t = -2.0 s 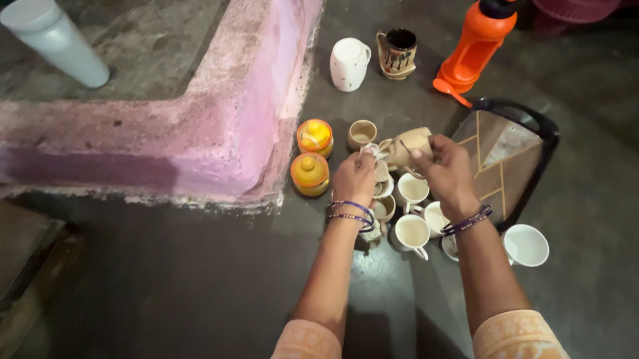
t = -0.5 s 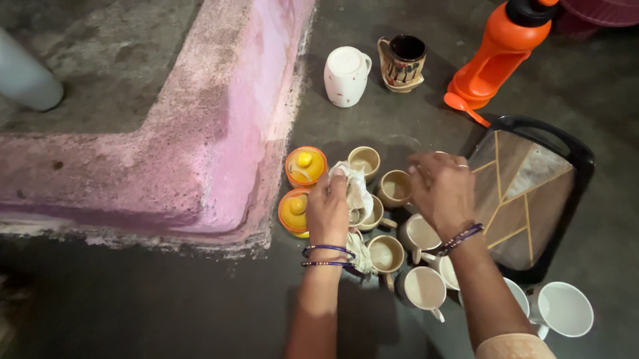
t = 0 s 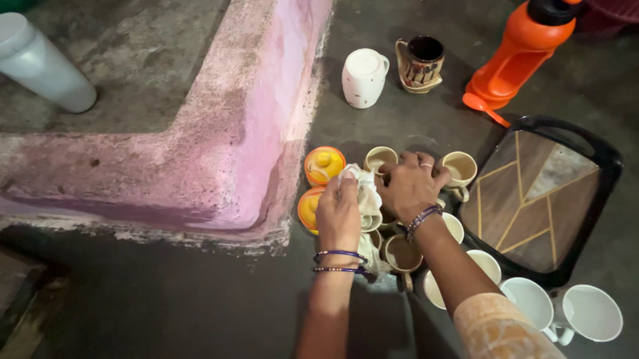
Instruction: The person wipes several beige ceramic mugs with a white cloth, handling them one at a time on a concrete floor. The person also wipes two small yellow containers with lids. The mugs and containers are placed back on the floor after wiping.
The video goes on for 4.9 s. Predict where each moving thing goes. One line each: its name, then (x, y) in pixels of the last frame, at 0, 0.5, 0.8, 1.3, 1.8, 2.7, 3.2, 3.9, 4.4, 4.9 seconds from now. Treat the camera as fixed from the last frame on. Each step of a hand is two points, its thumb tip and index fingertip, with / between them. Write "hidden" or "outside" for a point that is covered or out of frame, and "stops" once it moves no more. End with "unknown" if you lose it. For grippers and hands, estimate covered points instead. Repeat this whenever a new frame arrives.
white cloth: (366, 204) (357, 194) (364, 194) (430, 219) (412, 250) (408, 243) (416, 231) (429, 213) (448, 221) (422, 244)
beige ceramic mug: (381, 164) (408, 163) (406, 201) (447, 224) (456, 255) (452, 246) (427, 240) (435, 223) (454, 219) (436, 219)
left hand: (348, 176)/(350, 175) (332, 164)/(332, 161) (345, 165)/(331, 167) (442, 213)/(422, 206) (480, 287)/(458, 264) (470, 265)/(456, 258) (391, 178)/(388, 196) (427, 217)/(424, 195) (454, 239)/(439, 184) (406, 192)/(418, 196)
right hand: (376, 180)/(383, 170) (428, 149)/(426, 157) (414, 177)/(401, 177) (451, 176)/(432, 189) (433, 208)/(424, 226) (438, 196)/(428, 208) (422, 212)/(429, 197) (427, 215)/(416, 208) (471, 183)/(449, 191) (450, 186)/(446, 211)

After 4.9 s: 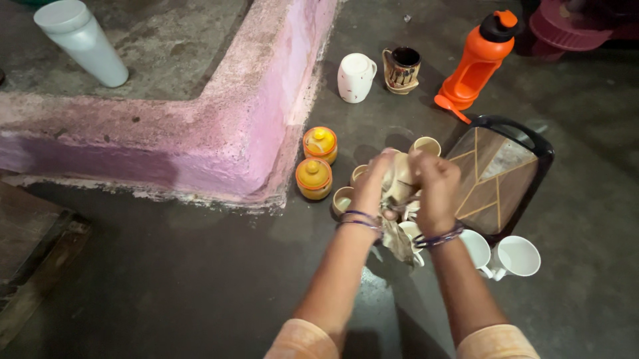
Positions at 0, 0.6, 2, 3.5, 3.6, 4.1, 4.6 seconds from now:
white cloth: (397, 199) (400, 179) (394, 182) (357, 191) (339, 178) (349, 191) (353, 187)
beige ceramic mug: (407, 172) (410, 177) (405, 177) (402, 150) (401, 140) (370, 128) (364, 133)
left hand: (387, 155)/(396, 163) (410, 186)/(406, 156) (393, 152)/(390, 165) (358, 169)/(351, 173) (347, 174)/(334, 174) (352, 197)/(340, 179) (350, 195)/(346, 176)
right hand: (419, 148)/(416, 171) (423, 149)/(407, 155) (419, 145)/(402, 172) (411, 139)/(408, 145) (403, 141)/(397, 140) (366, 140)/(369, 134) (359, 144)/(362, 141)

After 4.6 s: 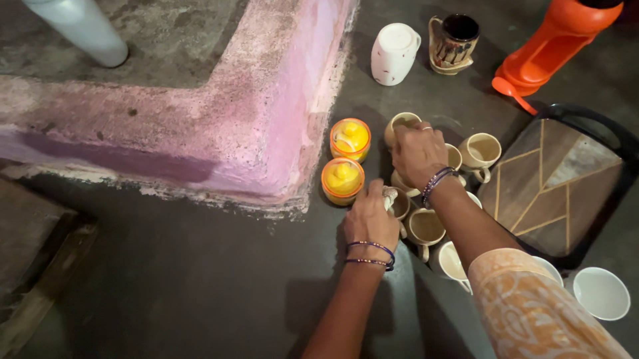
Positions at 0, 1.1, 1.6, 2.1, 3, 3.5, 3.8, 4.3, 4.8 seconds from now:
white cloth: (389, 198) (314, 181) (339, 195) (336, 220) (330, 217) (323, 224) (342, 198) (332, 211) (323, 224)
beige ceramic mug: (402, 131) (404, 148) stops
small yellow lidded container: (342, 181) (342, 181) (351, 192) (344, 206) (351, 205) stops
left hand: (386, 208)/(381, 185) (317, 186)/(309, 164) (324, 190)/(328, 177) (338, 220)/(333, 204) (342, 223)/(336, 194) (350, 220)/(334, 198) (340, 189)/(346, 173) (340, 200)/(345, 179) (351, 212)/(338, 195)
right hand: (397, 143)/(400, 141) (365, 179)/(367, 159) (347, 197)/(352, 175) (349, 200)/(347, 184) (353, 199)/(349, 186) (355, 196)/(352, 184) stops

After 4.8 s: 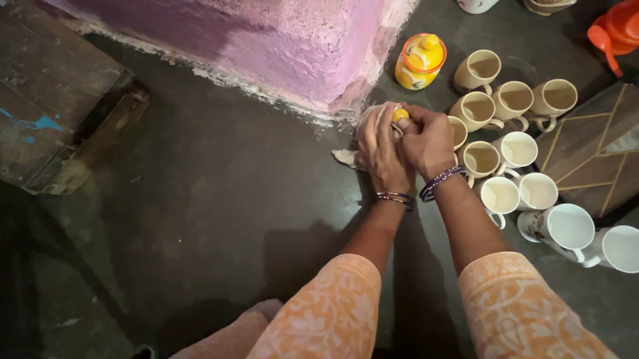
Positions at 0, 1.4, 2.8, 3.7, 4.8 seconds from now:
white cloth: (367, 135) (364, 119) (386, 107) (382, 104) (375, 130)
small yellow lidded container: (398, 127) (391, 126) (391, 133) (396, 132) (389, 138)
left hand: (400, 128)/(392, 105) (342, 89)/(352, 90) (390, 107)/(389, 98) (385, 103)/(383, 93) (380, 131)/(376, 113)
right hand: (400, 119)/(402, 105) (396, 110)/(406, 87) (401, 128)/(403, 97) (404, 128)/(416, 99) (388, 149)/(392, 112)

